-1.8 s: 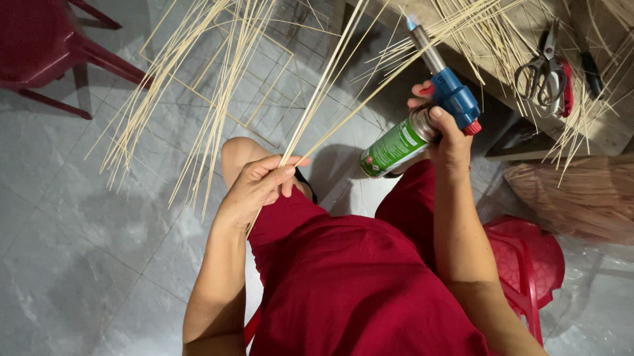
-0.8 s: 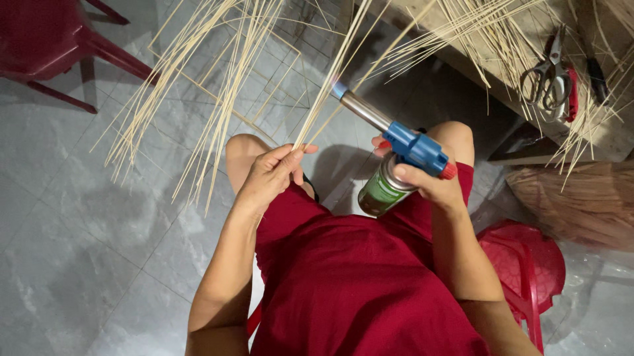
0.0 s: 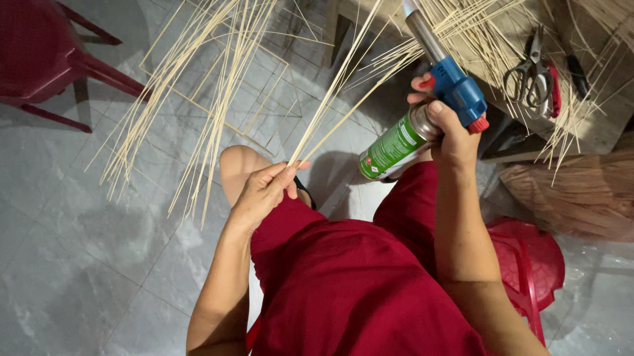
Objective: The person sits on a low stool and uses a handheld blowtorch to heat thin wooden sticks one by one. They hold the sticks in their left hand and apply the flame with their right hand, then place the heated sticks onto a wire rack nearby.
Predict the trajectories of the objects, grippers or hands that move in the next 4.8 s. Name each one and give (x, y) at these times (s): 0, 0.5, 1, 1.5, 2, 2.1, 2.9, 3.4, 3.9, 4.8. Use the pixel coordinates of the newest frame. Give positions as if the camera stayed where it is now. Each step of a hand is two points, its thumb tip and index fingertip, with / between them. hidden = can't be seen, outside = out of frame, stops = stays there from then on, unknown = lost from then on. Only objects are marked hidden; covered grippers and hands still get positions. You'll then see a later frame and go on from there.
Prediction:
blue blowtorch with green gas canister: (438, 111) (430, 123) (439, 114) (448, 103) (453, 96) (446, 104) (417, 138) (392, 162) (386, 168) (401, 149)
bundle of thin wooden sticks: (323, 114) (323, 115) (327, 115) (329, 116) (330, 116) (329, 115) (321, 114) (310, 116) (308, 114) (305, 115)
left hand: (293, 170)/(306, 165) (292, 170)/(306, 165) (295, 172)/(308, 168) (296, 174)/(309, 169) (295, 174)/(307, 169) (295, 173)/(307, 168) (293, 165)/(305, 158) (293, 158)/(303, 150) (293, 155)/(304, 149) (287, 153)/(305, 152)
right hand: (434, 107)/(433, 77) (428, 124)/(423, 90) (438, 114)/(434, 80) (448, 95)/(445, 64) (458, 86)/(455, 54) (445, 98)/(443, 65) (412, 143)/(407, 108) (385, 171)/(376, 145) (379, 179)/(368, 155) (396, 154)/(389, 122)

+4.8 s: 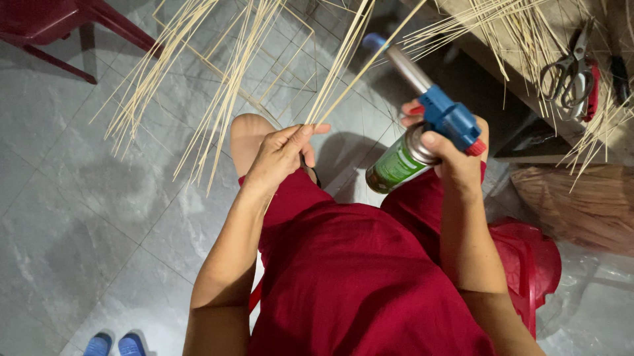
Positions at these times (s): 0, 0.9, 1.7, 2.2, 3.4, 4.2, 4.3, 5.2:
blue blowtorch with green gas canister: (433, 135) (447, 128) (472, 122) (446, 128) (431, 137) (425, 146) (444, 135) (437, 117)
bundle of thin wooden sticks: (332, 87) (339, 91) (335, 88) (343, 91) (330, 75) (350, 75) (356, 77) (388, 113)
left hand: (308, 126)/(326, 128) (307, 135)/(328, 151) (305, 136)/(324, 146) (309, 140)/(325, 146) (307, 126)/(322, 130) (333, 114)/(347, 120) (338, 119)/(349, 126) (356, 139)/(357, 130)
right hand: (428, 141)/(423, 106) (442, 129)/(437, 93) (475, 119)/(473, 82) (440, 134)/(440, 100) (428, 143)/(420, 114) (420, 152)/(414, 123) (439, 140)/(432, 108) (442, 115)/(429, 86)

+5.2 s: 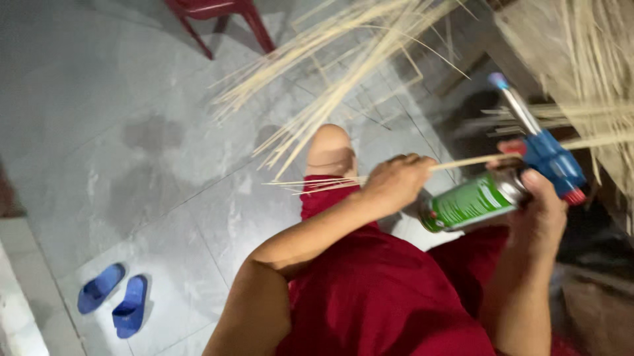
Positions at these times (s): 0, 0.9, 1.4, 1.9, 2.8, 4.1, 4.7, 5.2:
blue blowtorch with green gas canister: (522, 178) (506, 185) (530, 206) (518, 217) (485, 209) (511, 205) (528, 202) (528, 203)
bundle of thin wooden sticks: (471, 161) (431, 148) (358, 71) (433, 79) (435, 134) (433, 145) (431, 150) (430, 150)
left hand: (430, 174)/(433, 166) (478, 159)/(495, 147) (420, 92)/(432, 99) (414, 97)/(430, 89) (397, 160)/(401, 154) (384, 168)/(387, 163) (381, 173)/(384, 169) (380, 174)/(383, 169)
right hand: (530, 178)/(522, 148) (511, 183)/(505, 157) (541, 204)/(535, 176) (521, 212)/(525, 189) (477, 207)/(481, 186) (507, 199)/(515, 179) (532, 194)/(541, 176) (531, 194)/(540, 176)

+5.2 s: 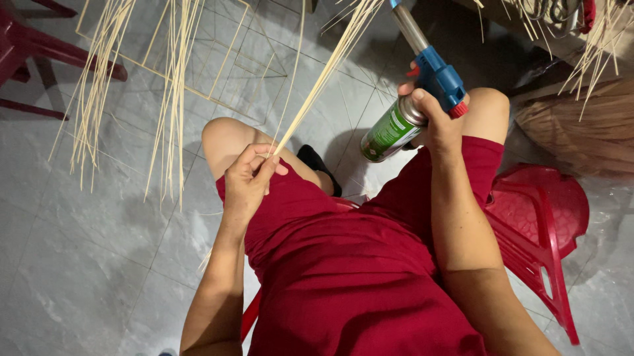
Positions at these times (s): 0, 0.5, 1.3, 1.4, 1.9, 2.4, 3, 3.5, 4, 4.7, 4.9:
blue blowtorch with green gas canister: (422, 101) (416, 105) (401, 123) (410, 114) (420, 104) (417, 105) (431, 100) (403, 104) (403, 101) (392, 116) (402, 103)
bundle of thin wooden sticks: (308, 103) (307, 103) (300, 100) (302, 101) (306, 107) (309, 110) (312, 112) (301, 109) (292, 110) (287, 107) (287, 108)
left hand: (276, 157)/(278, 150) (276, 156)/(277, 150) (273, 151)/(276, 147) (275, 153)/(277, 147) (275, 157)/(277, 150) (277, 161)/(278, 154) (275, 163)/(275, 156) (268, 159)/(267, 151) (259, 161)/(258, 152) (257, 155)/(255, 147) (256, 154)/(254, 147)
right hand: (418, 92)/(419, 66) (410, 98)/(410, 72) (392, 124)/(387, 99) (403, 110)/(400, 86) (416, 99)/(416, 72) (413, 99)/(411, 74) (428, 89)/(431, 63) (396, 101)/(392, 76) (396, 99)/(391, 72) (381, 115)/(376, 92) (396, 100)/(393, 73)

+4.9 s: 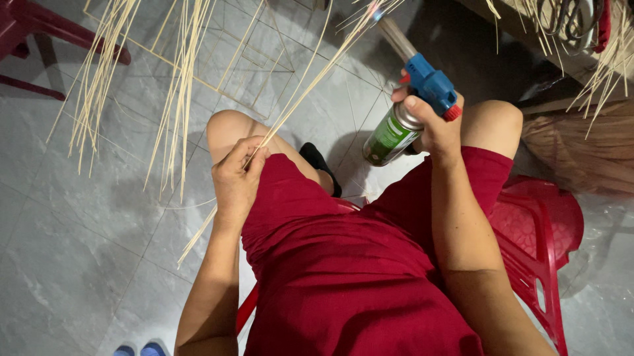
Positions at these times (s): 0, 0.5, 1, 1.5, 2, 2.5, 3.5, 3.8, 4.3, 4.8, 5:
blue blowtorch with green gas canister: (415, 106) (416, 105) (399, 121) (404, 120) (401, 117) (401, 117) (377, 132) (399, 114) (408, 109) (392, 129) (401, 118)
bundle of thin wooden sticks: (298, 103) (296, 101) (294, 98) (303, 94) (298, 94) (299, 95) (303, 97) (304, 96) (293, 90) (295, 90) (276, 87)
right hand: (410, 102)/(408, 75) (410, 102)/(408, 75) (390, 121)/(386, 96) (398, 117)/(392, 90) (392, 113)/(387, 91) (392, 113)/(387, 89) (366, 136)/(360, 117) (390, 111)/(385, 89) (403, 104)/(399, 80) (382, 130)/(376, 105) (394, 114)/(389, 91)

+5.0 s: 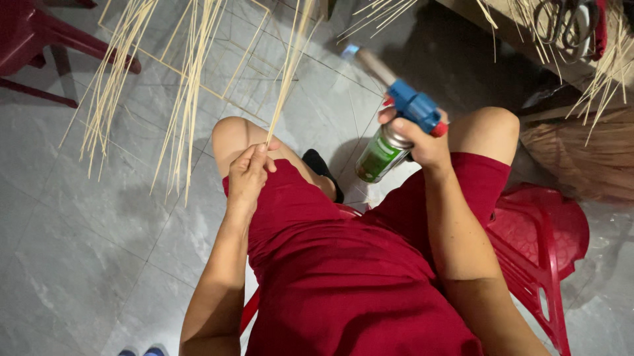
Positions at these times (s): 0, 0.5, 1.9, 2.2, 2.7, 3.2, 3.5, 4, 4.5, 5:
blue blowtorch with green gas canister: (403, 126) (417, 123) (482, 93) (479, 90) (473, 85) (423, 113) (405, 129) (405, 131) (399, 132) (397, 132)
bundle of thin wooden sticks: (282, 94) (258, 61) outside outside outside outside stops
bundle of thin wooden sticks: (192, 75) (192, 75) (192, 75) (192, 75) (192, 75) (192, 75) (192, 75) (212, 75) (219, 70) (220, 69)
left hand: (263, 147)/(276, 145) (244, 105)/(249, 92) outside outside outside (229, 85)/(227, 72) (192, 100)/(183, 93) (204, 95)/(192, 93) (203, 92)/(198, 93) (202, 91)/(200, 86)
right hand: (396, 122)/(392, 99) (413, 118)/(410, 92) (485, 94)/(471, 68) (481, 90)/(468, 65) (475, 83)/(466, 55) (417, 111)/(410, 84) (399, 127)/(392, 99) (398, 128)/(394, 102) (393, 129)/(386, 105) (392, 128)/(385, 105)

